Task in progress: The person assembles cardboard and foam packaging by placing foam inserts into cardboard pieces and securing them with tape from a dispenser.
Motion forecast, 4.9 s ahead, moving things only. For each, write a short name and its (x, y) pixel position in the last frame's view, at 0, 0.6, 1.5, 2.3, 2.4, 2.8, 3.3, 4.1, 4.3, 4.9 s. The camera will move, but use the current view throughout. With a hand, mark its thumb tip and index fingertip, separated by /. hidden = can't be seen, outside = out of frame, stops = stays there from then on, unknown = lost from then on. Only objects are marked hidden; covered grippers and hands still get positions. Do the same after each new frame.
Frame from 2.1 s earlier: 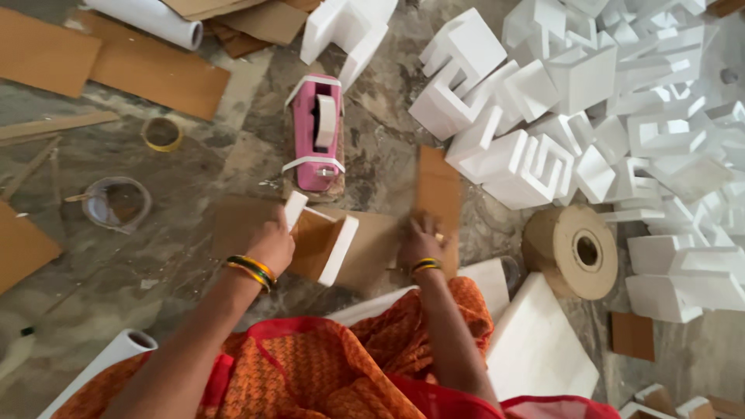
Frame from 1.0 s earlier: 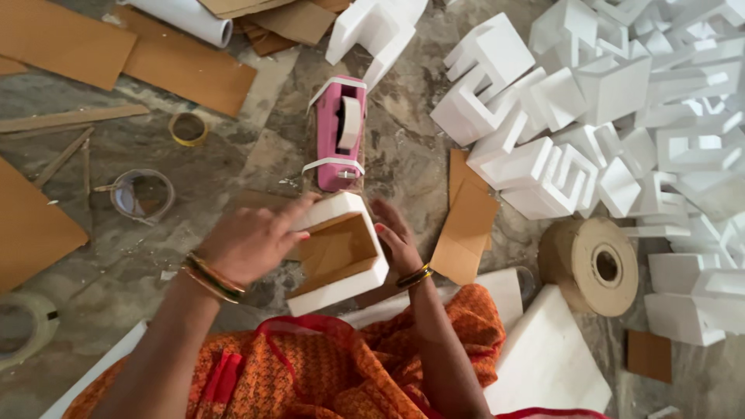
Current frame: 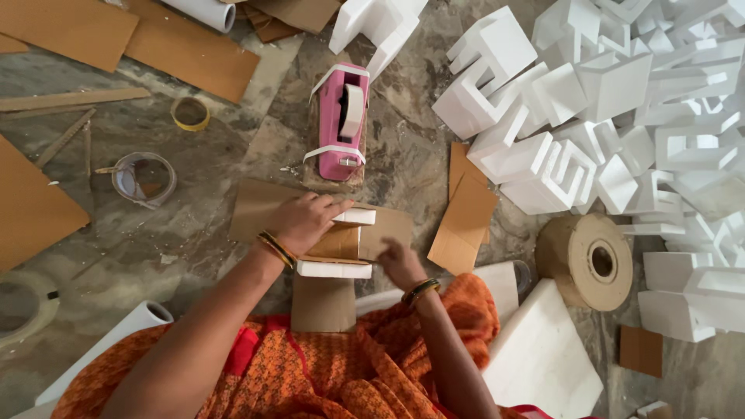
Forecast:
left hand: (329, 222)/(348, 202) (326, 229)/(327, 206) (331, 213)/(338, 201) (335, 230)/(349, 202) (334, 231)/(346, 206) (328, 225)/(344, 202) (328, 224)/(342, 203) (327, 225)/(339, 199) stops
right hand: (379, 259)/(380, 241) (352, 252)/(370, 214) (375, 229)/(379, 205) (366, 230)/(368, 209) (371, 226)/(369, 208) (385, 209)/(363, 212) (362, 228)/(361, 216) (329, 263)/(315, 257) (335, 259)/(320, 253) (355, 234)/(340, 231)

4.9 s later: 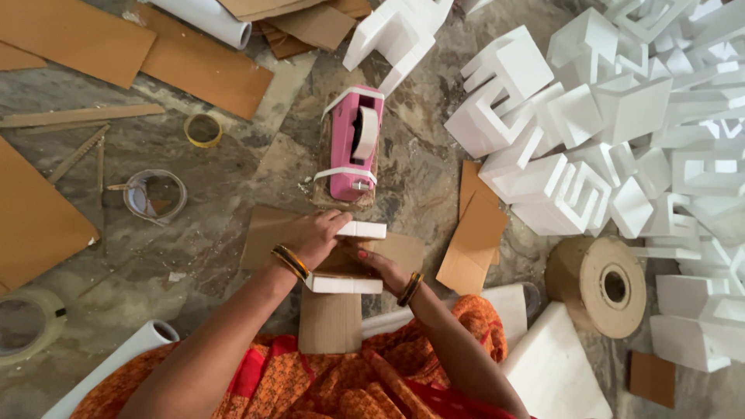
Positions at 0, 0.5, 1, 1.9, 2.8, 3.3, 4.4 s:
grey-brown cardboard strip: (331, 321) (328, 322) (312, 316) (311, 315) (316, 314) (306, 318) (301, 321)
left hand: (334, 241)/(348, 216) (335, 242)/(350, 217) (336, 228)/(345, 205) (346, 232)/(353, 208) (344, 230)/(348, 206) (342, 237)/(349, 216) (344, 241)/(352, 222)
right hand: (362, 254)/(347, 248) (382, 259)/(379, 249) (350, 230)/(357, 207) (377, 179)/(376, 176) (353, 229)/(353, 230) (356, 240)/(368, 233) (364, 252)/(361, 225)

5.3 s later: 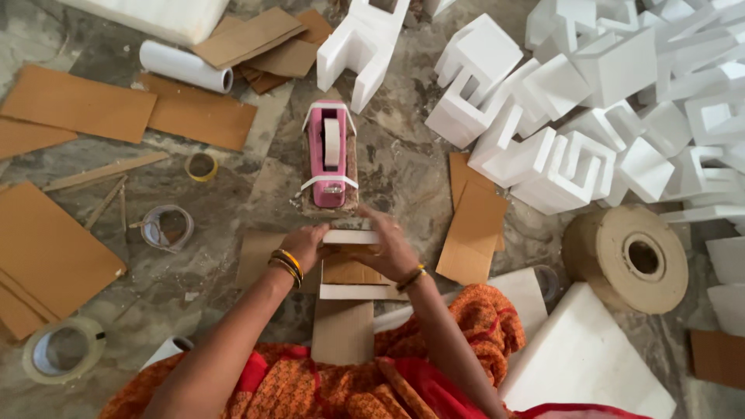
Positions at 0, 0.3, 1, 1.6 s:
left hand: (325, 250)/(330, 230) (328, 217)/(313, 196) (328, 250)/(325, 244) (323, 261)/(308, 217)
right hand: (358, 253)/(366, 218) (349, 254)/(348, 232) stops

